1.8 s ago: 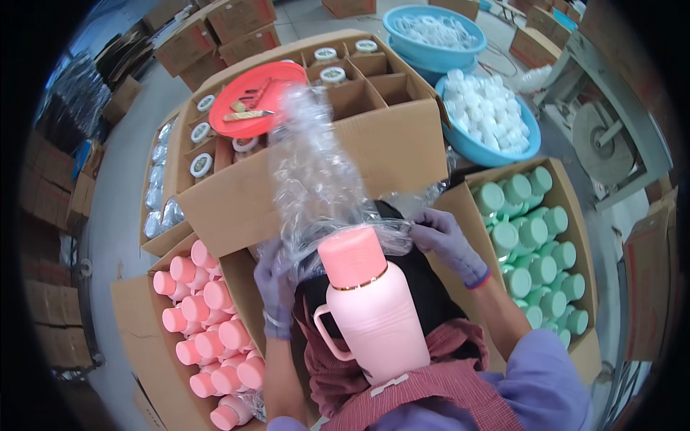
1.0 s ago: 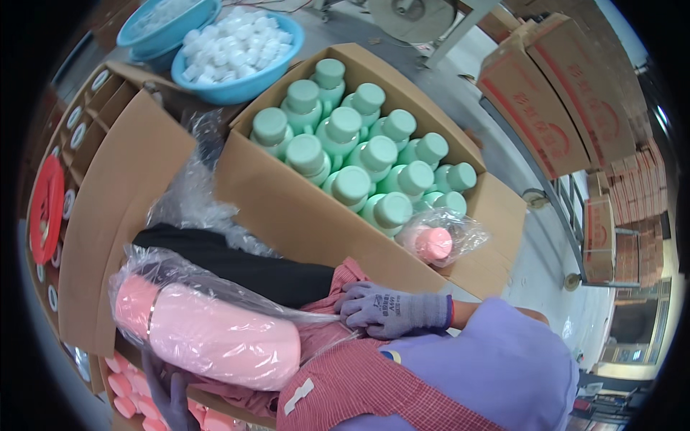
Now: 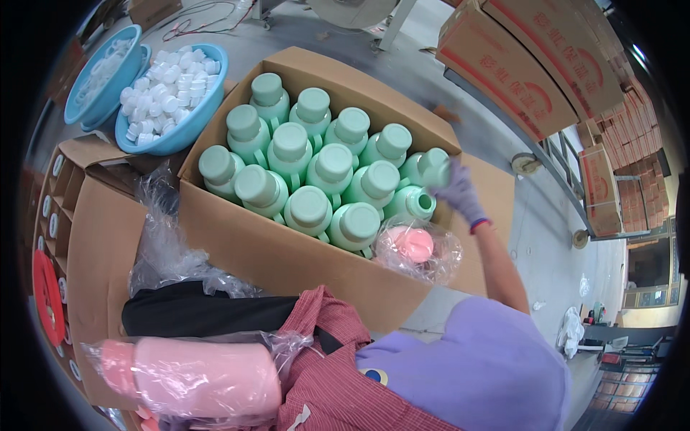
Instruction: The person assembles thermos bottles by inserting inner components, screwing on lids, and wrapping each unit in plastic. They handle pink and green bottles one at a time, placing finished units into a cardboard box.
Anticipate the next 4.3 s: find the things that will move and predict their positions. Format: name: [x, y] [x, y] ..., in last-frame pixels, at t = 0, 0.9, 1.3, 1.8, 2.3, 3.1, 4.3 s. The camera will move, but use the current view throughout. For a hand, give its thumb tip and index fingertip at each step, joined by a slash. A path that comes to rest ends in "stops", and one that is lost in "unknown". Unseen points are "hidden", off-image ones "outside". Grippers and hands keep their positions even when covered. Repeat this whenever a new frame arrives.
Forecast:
pink thermos: [194, 377] [408, 187] [411, 197] [411, 197] [411, 197] [434, 182] hidden
clear plastic bag: [205, 374] [410, 190] [419, 198] [419, 198] [419, 198] [436, 178] hidden
green thermos: [410, 205] [517, 99] [133, 266] [213, 384] [215, 404] [209, 393] [208, 362]
green cup cap: [436, 172] [578, 142] [314, 337] [45, 304] [145, 284] stops
green thermos base lid: hidden hidden hidden [161, 367] [160, 414] [149, 395] [149, 354]
left hand: [182, 413]/[170, 401] [389, 220]/[390, 207] [100, 260]/[124, 218] [141, 385]/[155, 373] outside/[160, 414] [148, 389]/[148, 375] [151, 384]/[136, 365]
right hand: [430, 189]/[448, 159] [618, 178]/[579, 125] [333, 299]/[230, 149] unknown

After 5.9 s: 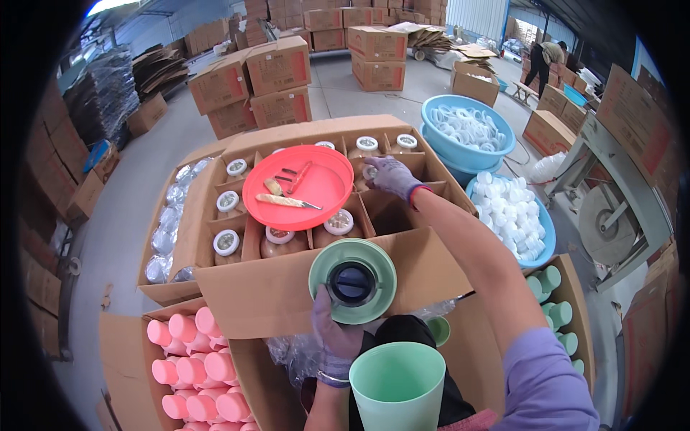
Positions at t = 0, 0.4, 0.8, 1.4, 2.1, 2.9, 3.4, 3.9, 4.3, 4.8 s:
green thermos: [397, 393] [397, 393] [397, 393] [397, 393] [387, 424] outside [417, 387] [416, 359] [428, 363] [402, 417]
green thermos base lid: [353, 281] [294, 237] [294, 329] [363, 358] [382, 398] outside [496, 373] [500, 344] [492, 337] [434, 391]
silver glass liner: [370, 175] [379, 190] [383, 329] [387, 383] hidden hidden hidden hidden hidden hidden
left hand: [347, 300]/[332, 279] [318, 240]/[352, 217] [356, 339]/[337, 301] [352, 382]/[352, 357] [345, 379]/[368, 362] [392, 410]/[402, 409] [378, 402]/[377, 387] [403, 395]/[423, 378] [402, 396]/[411, 377] [362, 421]/[382, 390]
right hand: [366, 184]/[363, 161] [385, 226]/[377, 173] [407, 321]/[418, 260] [404, 338]/[396, 334] [417, 425]/[397, 410] outside/[431, 430] [494, 355]/[476, 329] [486, 304]/[459, 319] [474, 301]/[454, 319] [439, 389]/[429, 379]

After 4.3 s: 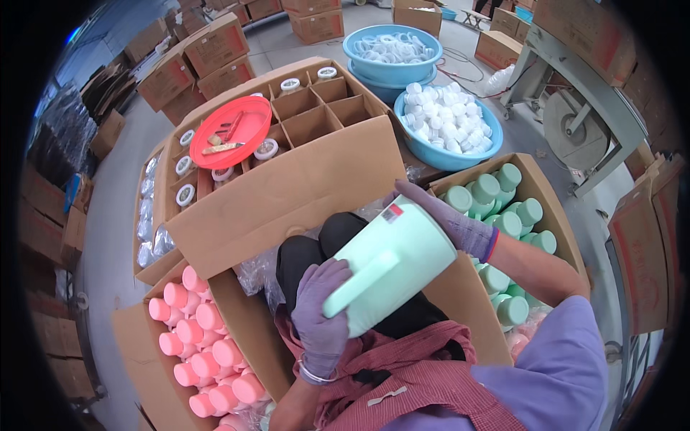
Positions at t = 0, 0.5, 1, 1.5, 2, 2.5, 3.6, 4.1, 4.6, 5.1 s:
green thermos: [383, 264] [371, 326] [351, 360] [271, 300] [271, 283] [262, 283] [259, 289] [277, 306] [353, 314] [367, 326]
green cup cap: [385, 235] [385, 235] [385, 235] [385, 235] [385, 235] hidden [341, 240] [353, 340] [355, 353] [356, 366]
green thermos base lid: [429, 221] [374, 280] [349, 325] hidden hidden hidden hidden [220, 276] [323, 265] [346, 278]
white stopper: hidden hidden hidden [426, 127] [407, 128] [341, 245] hidden hidden hidden hidden
red-handled pronged tool: [231, 126] [231, 126] [231, 126] [231, 126] [231, 126] [231, 126] [231, 126] [231, 126] [251, 125] [319, 255]
left hand: [342, 287]/[341, 262] [317, 324]/[334, 291] [312, 342]/[321, 326] [263, 333]/[266, 322] [270, 326]/[275, 322] [269, 323]/[273, 315] [282, 325]/[276, 315] [249, 330]/[246, 317] [302, 327]/[306, 305] [307, 327]/[320, 306]
right hand: [397, 185]/[385, 207] [376, 277]/[367, 268] [347, 324]/[354, 299] [413, 131]/[424, 128] [408, 131]/[410, 125] [343, 247]/[345, 241] [316, 205]/[308, 222] [230, 147]/[235, 140] [253, 129]/[249, 122] [317, 260]/[301, 251]

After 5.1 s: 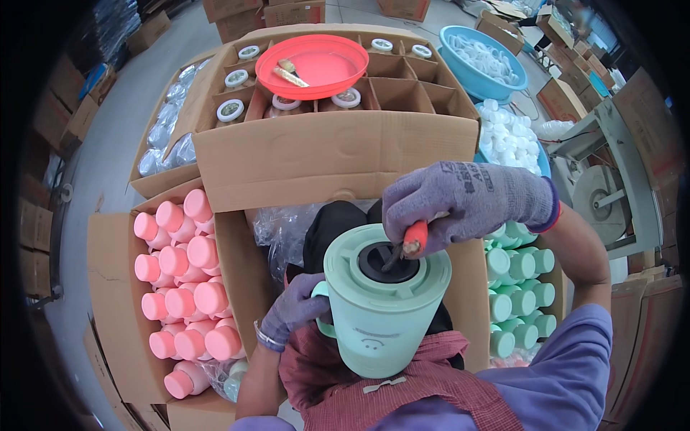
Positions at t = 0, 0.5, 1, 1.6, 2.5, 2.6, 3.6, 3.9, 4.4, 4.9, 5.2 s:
green thermos: [383, 318] [393, 304] [408, 286] [379, 310] [379, 310] [379, 310] [379, 310] [379, 310] [318, 340] [185, 389] [210, 385]
green cup cap: [367, 358] [367, 375] [315, 256] [380, 244] [380, 244] [380, 244] [380, 244] [380, 244] [250, 307] [154, 390] [206, 388]
green thermos base lid: [387, 265] [412, 247] hidden hidden hidden hidden hidden hidden hidden hidden hidden
red-handled pronged tool: [408, 242] [408, 218] [337, 41] [336, 66] stops
clear plastic bag: hidden hidden hidden [292, 237] [242, 138] [287, 100] [354, 147] [357, 250] [303, 323] [182, 388] [204, 382]
left hand: [329, 304]/[347, 284] [462, 360]/[460, 299] [435, 350]/[468, 319] [268, 232]/[260, 235] [143, 115]/[195, 79] [155, 153]/[186, 98] [301, 203]/[311, 189] [339, 367]/[339, 352] [287, 361]/[284, 345] [187, 408]/[184, 402] [195, 392]/[189, 385]
right hand: [410, 248]/[393, 232] [400, 226]/[415, 222] [338, 51]/[335, 38] [283, 174]/[286, 168] [249, 117]/[257, 127] [342, 22]/[330, 33] [422, 204]/[426, 190] [419, 338]/[416, 332] [418, 360]/[411, 355] [282, 363]/[274, 357] [307, 341]/[295, 334]

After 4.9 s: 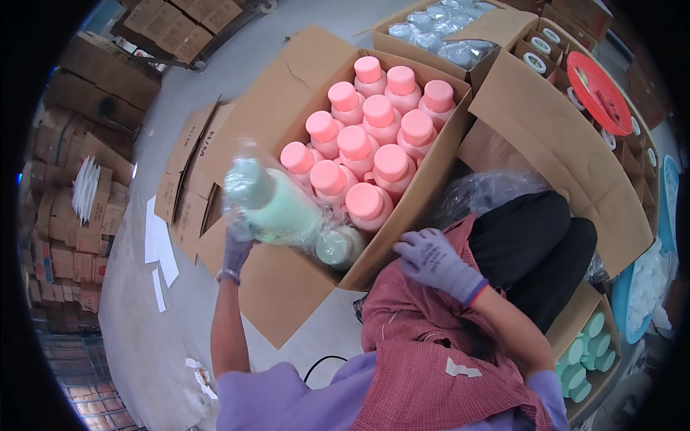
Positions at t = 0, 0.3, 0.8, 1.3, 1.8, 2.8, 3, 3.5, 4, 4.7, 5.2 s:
green thermos: [278, 208] [310, 223] stops
green cup cap: [248, 183] [299, 222] stops
clear plastic bag: [275, 205] [302, 218] stops
pink thermos: [284, 198] [282, 197] [275, 205] [274, 205] [428, 87] [518, 283] stops
pink cup cap: [272, 197] [271, 196] [256, 171] [596, 94] [600, 81] stops
pink thermos base lid: hidden hidden hidden hidden [508, 73] [571, 252] [571, 251] [586, 223] [586, 182] [582, 198] [605, 143]
silver glass liner: [648, 154] [648, 154] [648, 154] [648, 154] [648, 154] [648, 154] [648, 154] [648, 154] [646, 151] [638, 162] [664, 148]
left hand: [254, 223]/[256, 217] [270, 220]/[270, 210] [271, 167]/[253, 157] [275, 203]/[266, 190] [307, 112]/[304, 90] [567, 206]/[572, 204] [540, 185]/[559, 187] [584, 223]/[587, 205] [575, 164]/[581, 164] [572, 183]/[577, 184] [615, 155]/[631, 168]
right hand: [402, 263]/[400, 253] [445, 265]/[441, 252] [419, 246]/[419, 223] [578, 107]/[590, 100] [569, 134]/[576, 109] [580, 290]/[596, 252] [588, 284]/[601, 252] [617, 235]/[598, 222] [644, 152]/[646, 151] [638, 155]/[649, 153] unknown

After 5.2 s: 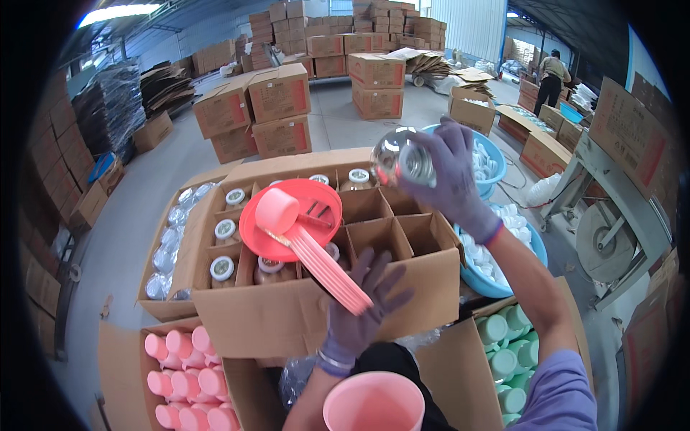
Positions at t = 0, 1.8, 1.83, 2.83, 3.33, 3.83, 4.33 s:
pink thermos: [374, 406] outside outside [421, 409] outside outside [368, 430]
pink thermos base lid: [329, 269] [383, 411] [391, 415] [485, 388] [412, 409] [368, 413] [355, 403]
left hand: [341, 275]/[374, 253] [366, 393]/[372, 371] [378, 396]/[384, 372] [383, 430]/[396, 416] [346, 426]/[350, 407] [382, 408]/[362, 406] [343, 391]/[351, 379]
right hand: [404, 179]/[413, 136] outside outside [470, 374]/[459, 358] [427, 399]/[406, 382] [385, 397]/[373, 382] [344, 407]/[332, 368]

